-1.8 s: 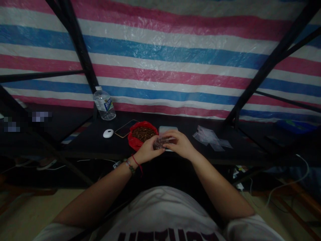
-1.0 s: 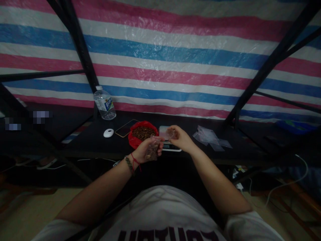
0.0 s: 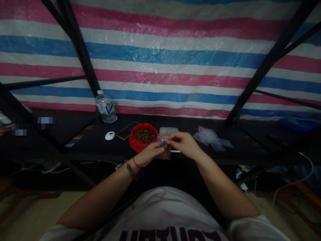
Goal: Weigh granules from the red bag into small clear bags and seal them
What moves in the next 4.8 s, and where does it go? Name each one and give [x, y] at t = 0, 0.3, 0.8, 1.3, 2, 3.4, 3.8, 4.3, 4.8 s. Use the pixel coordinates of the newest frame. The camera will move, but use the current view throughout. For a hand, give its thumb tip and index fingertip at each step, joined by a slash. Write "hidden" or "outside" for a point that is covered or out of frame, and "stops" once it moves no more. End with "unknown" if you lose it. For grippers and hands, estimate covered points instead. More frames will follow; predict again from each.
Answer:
small clear zip bag of granules: [164, 148] [165, 147] [164, 145] [165, 143] [164, 146] [165, 146] [163, 143] [176, 127] [189, 135]
left hand: [165, 149]/[170, 149] [171, 154]/[170, 149] [168, 150]/[170, 143] [161, 138]/[159, 138] [162, 141]/[161, 140] [161, 141]/[160, 142] [160, 137]/[157, 137] [151, 133]/[149, 130] [152, 136]/[150, 133]
right hand: [167, 143]/[167, 143] [168, 143]/[168, 140] [169, 139]/[170, 140] [168, 138]/[169, 138] [165, 142]/[166, 142] [168, 139]/[172, 142] [163, 147]/[161, 146] [176, 132]/[176, 131] [192, 135]/[196, 132]

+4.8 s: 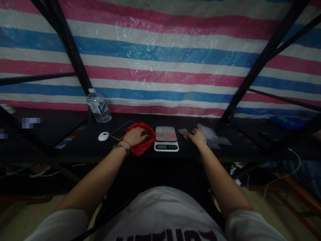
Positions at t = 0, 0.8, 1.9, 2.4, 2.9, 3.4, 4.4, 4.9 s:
small clear plastic cup: [165, 132] [165, 132] [152, 130] [145, 131] stops
left hand: [148, 136]/[146, 133] [150, 137]/[149, 134] [147, 126]/[148, 127] [133, 116]/[136, 118] [135, 118]/[137, 119] [135, 119]/[137, 120] [136, 120]/[138, 120] [139, 122]/[141, 122]
right hand: [188, 134]/[192, 131] [183, 133]/[183, 132] [149, 136]/[150, 130] [140, 136]/[142, 131] stops

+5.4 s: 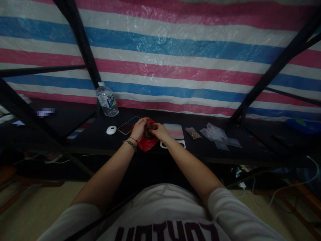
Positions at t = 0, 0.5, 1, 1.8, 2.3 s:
small clear plastic cup: [154, 127] [153, 127] [153, 126] [158, 125] [175, 128]
left hand: [147, 120]/[149, 119] [148, 126]/[150, 123] [147, 126]/[151, 120] [147, 129]/[151, 121] [151, 133]/[151, 132]
right hand: [150, 131]/[150, 126] [149, 132]/[149, 127] [150, 130]/[149, 124] [156, 129]/[156, 123] [174, 131]/[177, 125]

